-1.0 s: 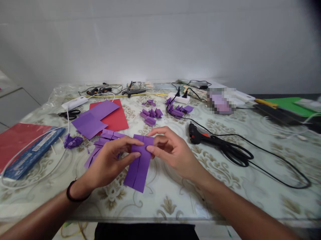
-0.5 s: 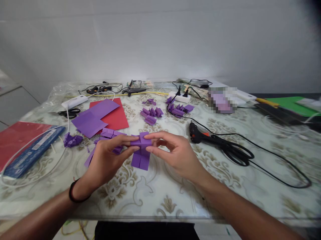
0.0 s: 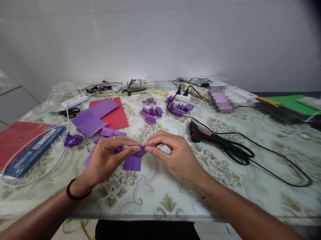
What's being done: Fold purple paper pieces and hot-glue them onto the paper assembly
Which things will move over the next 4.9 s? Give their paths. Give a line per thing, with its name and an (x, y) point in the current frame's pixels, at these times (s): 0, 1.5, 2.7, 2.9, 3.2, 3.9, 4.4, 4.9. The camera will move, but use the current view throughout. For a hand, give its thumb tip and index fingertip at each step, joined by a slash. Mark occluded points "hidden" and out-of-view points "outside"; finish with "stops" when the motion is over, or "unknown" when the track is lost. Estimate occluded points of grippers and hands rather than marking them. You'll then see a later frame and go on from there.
folded purple paper strip: (134, 156) (151, 156) (143, 163) (143, 164) (143, 168) (142, 160) (144, 136) (143, 138)
left hand: (139, 148)/(142, 147) (140, 148)/(135, 143) (140, 154)/(140, 145) (140, 150)/(142, 152) (140, 153)/(144, 155) (134, 144)/(137, 155) (133, 142)/(135, 134) (132, 144)/(132, 138)
right hand: (144, 147)/(144, 149) (148, 140)/(147, 128) (145, 149)/(145, 147) (144, 150)/(144, 152) (143, 150)/(143, 156) (147, 144)/(147, 148) (154, 141)/(153, 135) (150, 146)/(145, 139)

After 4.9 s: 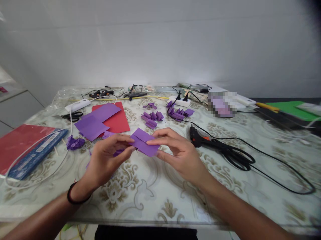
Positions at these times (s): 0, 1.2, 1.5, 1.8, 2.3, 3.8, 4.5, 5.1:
left hand: (134, 148)/(134, 142) (139, 151)/(145, 139) (136, 148)/(139, 138) (139, 154)/(144, 147) (136, 152)/(134, 153) (138, 151)/(138, 149) (139, 148)/(134, 142) (134, 143)/(133, 140)
right hand: (151, 150)/(146, 144) (154, 151)/(151, 149) (160, 149)/(149, 146) (151, 154)/(149, 150) (150, 153)/(155, 150) (149, 150)/(156, 151) (151, 148)/(160, 151) (153, 145)/(161, 149)

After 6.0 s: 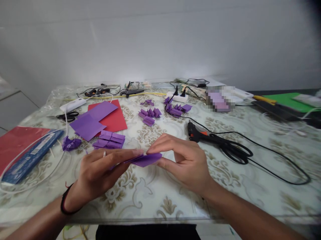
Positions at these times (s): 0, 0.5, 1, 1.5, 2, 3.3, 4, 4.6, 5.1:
folded purple paper strip: (144, 160) (142, 167) (136, 162) (139, 167) (142, 166) (134, 156) (138, 147) (139, 148) (141, 147)
left hand: (132, 160)/(142, 155) (146, 188)/(148, 156) (140, 166)/(145, 157) (137, 168)/(148, 167) (139, 171)/(149, 168) (138, 161)/(139, 143) (136, 151)/(140, 153) (140, 155)/(143, 161) (141, 152)/(141, 159)
right hand: (147, 159)/(149, 155) (147, 160)/(150, 160) (147, 159)/(146, 162) (146, 160)/(149, 165) (144, 161)/(146, 161) (148, 155)/(152, 158) (147, 148)/(148, 152) (142, 155)/(146, 159) (144, 151)/(147, 157)

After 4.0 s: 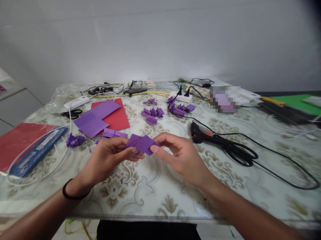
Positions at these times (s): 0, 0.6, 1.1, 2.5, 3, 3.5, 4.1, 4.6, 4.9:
left hand: (140, 148)/(143, 151) (143, 153)/(146, 159) (144, 150)/(144, 157) (143, 155)/(143, 160) (142, 153)/(142, 158) (142, 151)/(141, 156) (142, 150)/(142, 156) (144, 157)/(142, 162) (138, 152)/(136, 158)
right hand: (150, 146)/(151, 150) (146, 153)/(149, 158) (147, 149)/(149, 156) (147, 158)/(145, 159) (150, 153)/(152, 154) (146, 151)/(148, 151) (147, 148)/(152, 153) (145, 161)/(148, 160) (150, 158)/(153, 155)

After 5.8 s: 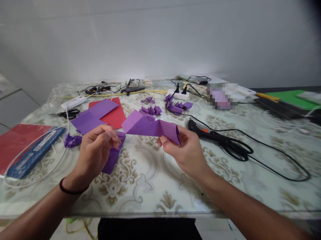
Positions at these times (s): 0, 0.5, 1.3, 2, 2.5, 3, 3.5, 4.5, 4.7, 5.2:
folded purple paper strip: (151, 127) (134, 137) (136, 145) (141, 147) (145, 149) (143, 147) (141, 144) (143, 152) (140, 149) (140, 141)
left hand: (118, 133)/(118, 139) (132, 141)/(136, 150) (129, 139)/(129, 130) (133, 145)/(134, 132) (134, 153)/(144, 148) (139, 159)/(145, 147) (138, 155)/(142, 149) (142, 163)/(145, 153) (137, 157)/(143, 152) (136, 152)/(134, 149)
right hand: (160, 142)/(163, 142) (153, 148)/(155, 146) (146, 151)/(143, 141) (155, 148)/(149, 156) (154, 145)/(152, 151) (150, 152)/(147, 145) (148, 148)/(148, 148) (148, 150)/(143, 145) (147, 150)/(145, 146) (150, 146)/(149, 148)

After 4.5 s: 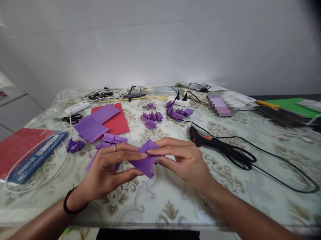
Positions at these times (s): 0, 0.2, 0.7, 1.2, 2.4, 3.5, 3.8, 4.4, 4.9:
folded purple paper strip: (145, 159) (143, 156) (142, 148) (140, 148) (137, 152) (141, 150) (140, 149) (141, 154) (139, 158)
left hand: (144, 170)/(148, 161) (140, 164)/(145, 159) (138, 158)/(137, 156) (136, 156)/(134, 156) (135, 157)/(136, 151) (140, 151)/(132, 156) (138, 149)/(124, 146) (129, 155)/(135, 155) (137, 153)/(136, 148)
right hand: (150, 157)/(145, 152) (150, 157)/(147, 153) (152, 153)/(151, 156) (146, 156)/(146, 153) (150, 150)/(151, 156) (145, 152)/(154, 165) (145, 151)/(154, 164) (156, 148)/(161, 155) (158, 149)/(158, 157)

